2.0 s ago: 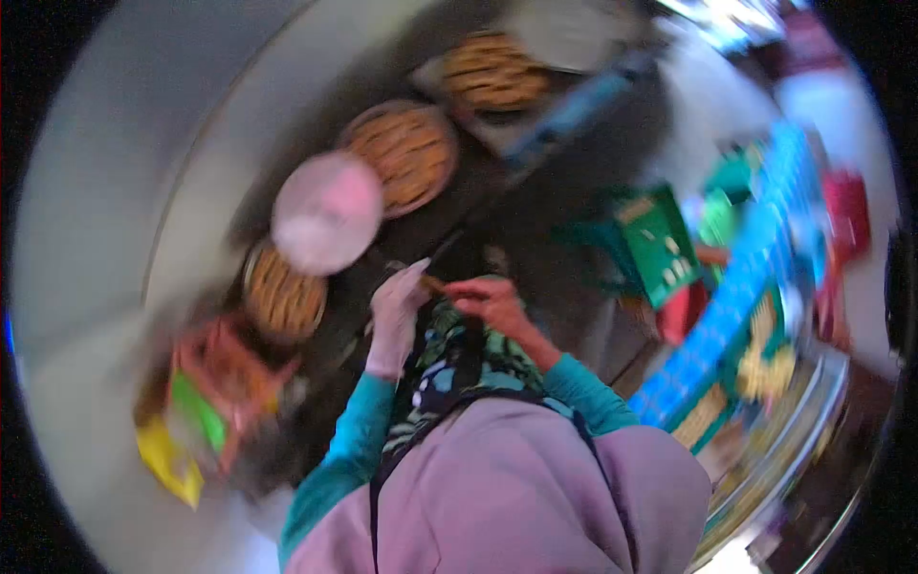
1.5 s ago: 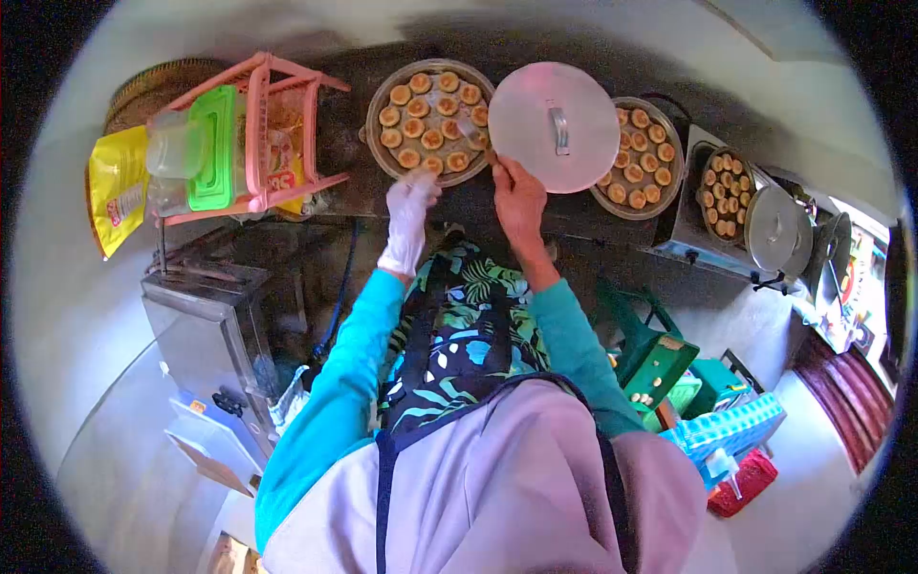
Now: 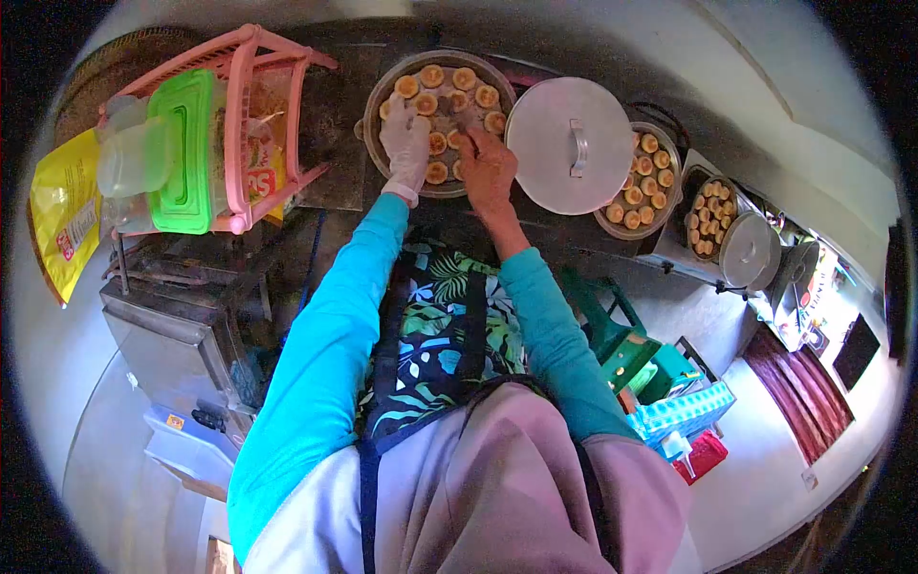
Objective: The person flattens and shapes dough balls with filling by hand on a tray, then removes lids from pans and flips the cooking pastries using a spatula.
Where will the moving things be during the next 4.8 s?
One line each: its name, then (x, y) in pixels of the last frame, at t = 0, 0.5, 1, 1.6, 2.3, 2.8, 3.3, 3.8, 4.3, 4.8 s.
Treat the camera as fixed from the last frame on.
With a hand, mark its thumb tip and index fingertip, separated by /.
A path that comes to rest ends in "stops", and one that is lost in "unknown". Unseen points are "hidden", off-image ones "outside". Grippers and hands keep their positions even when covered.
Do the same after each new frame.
small wooden-handled spatula: (463, 125) (465, 153) (543, 198) (647, 234) (682, 232) (676, 210) (664, 210) (718, 261) (719, 267) (724, 251)
left hand: (412, 120)/(406, 101) (408, 138)/(399, 120) (438, 156)/(427, 132) (636, 216)/(640, 186) (636, 205)/(642, 176) (648, 191)/(650, 165) (643, 195)/(646, 164) (694, 226)/(703, 207) (702, 237)/(712, 212) (702, 223)/(711, 202)
right hand: (468, 141)/(471, 129) (474, 174)/(478, 161) (551, 226)/(557, 214) (650, 248)/(654, 244) (680, 251)/(683, 246) (677, 220)/(681, 215) (667, 224)/(670, 216) (714, 270)/(716, 268) (714, 280)/(715, 278) (720, 261)/(722, 257)

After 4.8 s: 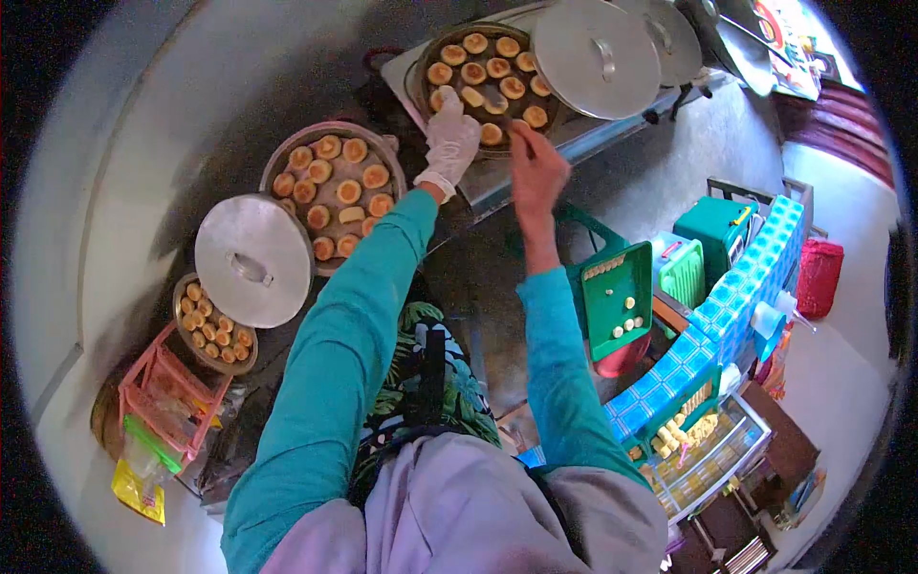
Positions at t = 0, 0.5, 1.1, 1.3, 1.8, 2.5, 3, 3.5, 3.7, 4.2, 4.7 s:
small wooden-handled spatula: (505, 119) (412, 260) (288, 344) (232, 284) (274, 236) (499, 71) (301, 321) (497, 417) (550, 481) (530, 491) hidden
large round aluminium lid: (254, 263) (254, 263) (254, 263) (250, 265) (303, 230) (505, 91) (494, 114) stops
left hand: (464, 117)/(444, 85) (349, 354)/(346, 330) (275, 411)/(275, 397) (258, 419)/(257, 404) (251, 431)/(249, 419) (294, 387)/(292, 374) (304, 390)/(305, 372) (258, 374)/(264, 363) (267, 371)/(274, 360) (273, 381)/(276, 376) (262, 429)/(266, 416)
right hand: (513, 139)/(515, 128) (435, 287)/(429, 278) (315, 364)/(313, 355) (254, 300)/(259, 290) (298, 257)/(311, 250) (508, 104)/(521, 95) (330, 339)/(318, 324) (465, 439)/(479, 422) (519, 482)/(522, 478) (532, 491)/(526, 498) (521, 492)/(531, 492)

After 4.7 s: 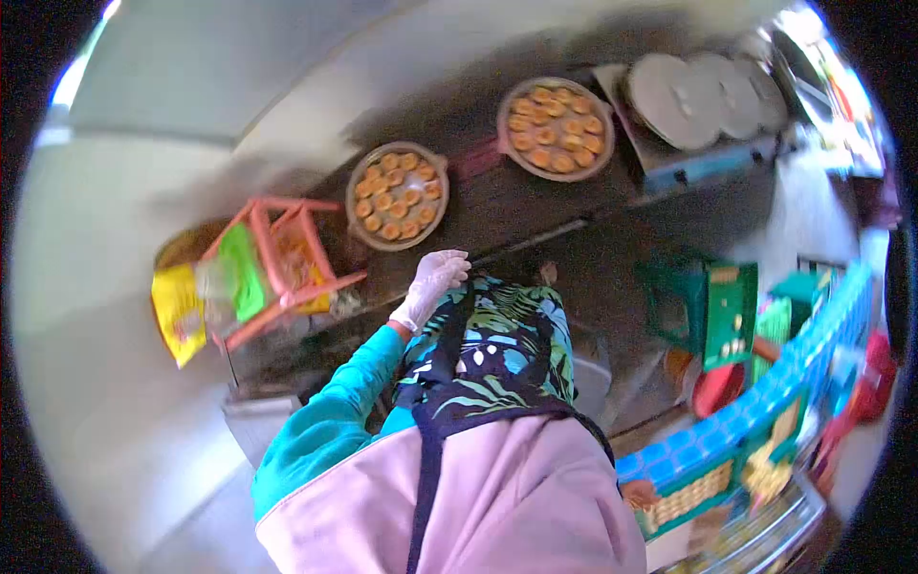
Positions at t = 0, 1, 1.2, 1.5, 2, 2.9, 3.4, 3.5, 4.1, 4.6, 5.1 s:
long metal spatula: hidden (219, 338) (224, 332) (233, 332) (188, 397) (658, 129) (640, 106) (643, 112) (612, 140) (608, 150) (609, 150)
left hand: (463, 260)/(466, 256) (253, 367)/(229, 376) (252, 361)/(241, 367) (246, 356)/(251, 371) (243, 420)/(257, 420) (472, 259)/(462, 249) (456, 239)/(450, 232) (446, 237)/(443, 230) (441, 233)/(439, 228) (461, 236)/(457, 231) (466, 233)/(463, 228)
right hand: (654, 463)/(661, 467) (423, 229)/(433, 225) (516, 226)/(524, 224) (538, 243)/(542, 240) (457, 267)/(459, 263) (681, 161)/(679, 147) (653, 117)/(653, 116) (656, 119)/(656, 119) (638, 169)/(636, 156) (630, 174)/(625, 165) (626, 169)/(621, 166)

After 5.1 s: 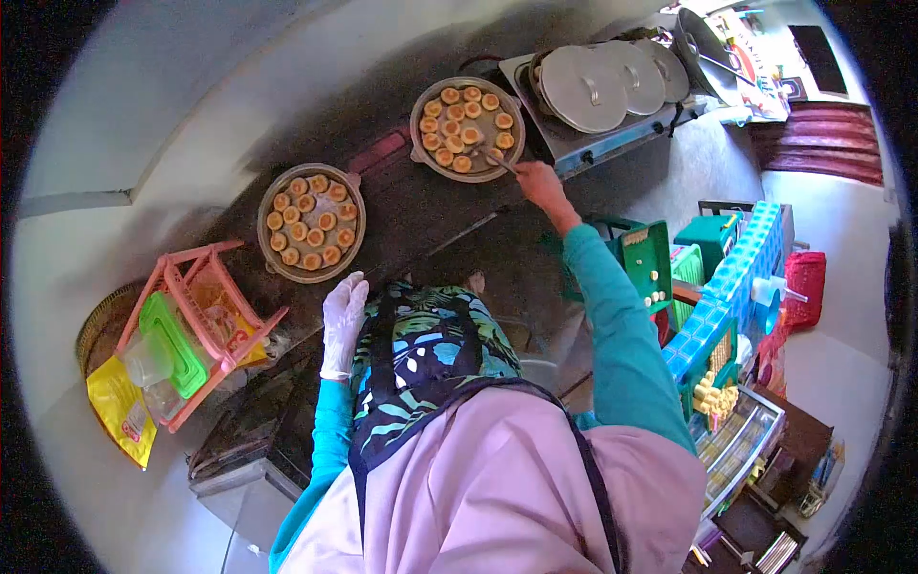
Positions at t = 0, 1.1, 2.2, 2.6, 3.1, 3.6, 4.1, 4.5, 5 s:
long metal spatula: (498, 161) (487, 166) (671, 423) (642, 496) (645, 505) (605, 229) (509, 153) (494, 130) (499, 144)
scoop of round browned pastries: (460, 135) (460, 133) (683, 380) (656, 482) (644, 476) hidden hidden hidden hidden
scoop of round browned pastries: hidden hidden hidden hidden hidden hidden hidden (474, 98) (456, 118)
left hand: (362, 284)/(359, 275) (350, 273)/(348, 266) (479, 271)/(473, 267) (550, 306)/(539, 295) (560, 305)/(547, 294) (517, 290)/(506, 277) (379, 289)/(375, 280) (366, 273)/(364, 265) (375, 269)/(371, 262)
right hand: (517, 179)/(512, 175) (501, 189)/(500, 181) (659, 455)/(663, 443) (635, 503)/(635, 499) (634, 502)/(632, 506) (623, 267)/(621, 248) (530, 156)/(531, 154) (508, 145)/(510, 147) (526, 158)/(523, 150)

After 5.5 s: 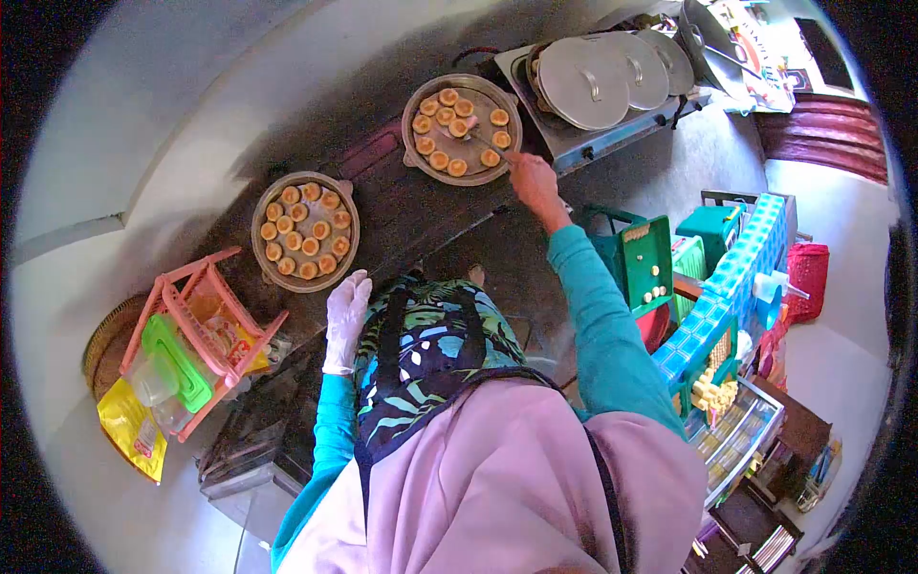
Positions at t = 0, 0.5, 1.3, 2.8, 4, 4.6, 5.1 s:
long metal spatula: (492, 145) (558, 209) (640, 496) (545, 182) (486, 173) (485, 138) (500, 174)
scoop of round browned pastries: (455, 115) (503, 144) (638, 475) hidden hidden hidden hidden
scoop of round browned pastries: hidden hidden hidden hidden (440, 152) (431, 128) (456, 151)
left hand: (366, 282)/(361, 272) (411, 266)/(408, 256) (572, 324)/(563, 310) (470, 310)/(460, 297) (373, 289)/(368, 279) (369, 293)/(365, 283) (376, 285)/(372, 275)
right hand: (515, 168)/(509, 156) (579, 255)/(576, 235) (634, 500)/(638, 497) (579, 208)/(572, 199) (519, 202)/(512, 187) (517, 149)/(504, 138) (531, 201)/(523, 187)

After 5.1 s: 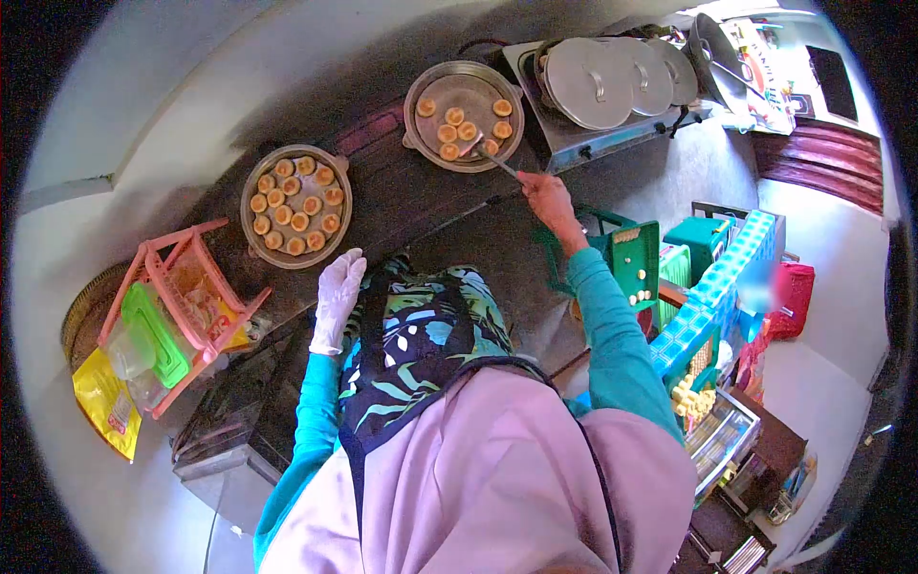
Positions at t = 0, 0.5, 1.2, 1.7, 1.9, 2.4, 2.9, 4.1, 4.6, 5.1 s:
long metal spatula: (496, 161) (495, 164) (658, 425) (609, 489) (613, 477) (687, 437) (504, 154) (475, 147) (498, 151) (459, 159)
scoop of round browned pastries: (455, 133) (459, 126) (684, 387) (620, 478) (623, 470) hidden hidden hidden hidden hidden
left hand: (362, 261)/(358, 252) (362, 260)/(359, 252) (517, 302)/(504, 297) (576, 327)/(562, 313) (574, 322)/(560, 309) (541, 314)/(531, 299) (392, 298)/(386, 286) (358, 281)/(354, 272) stops
right hand: (526, 190)/(519, 176) (524, 199)/(520, 184) (641, 455)/(647, 444) (615, 489)/(612, 488) (616, 473)/(612, 474) (655, 441)/(661, 442) (522, 197)/(519, 179) (483, 210)/(490, 177) (493, 217)/(507, 184) (469, 209)/(470, 183)

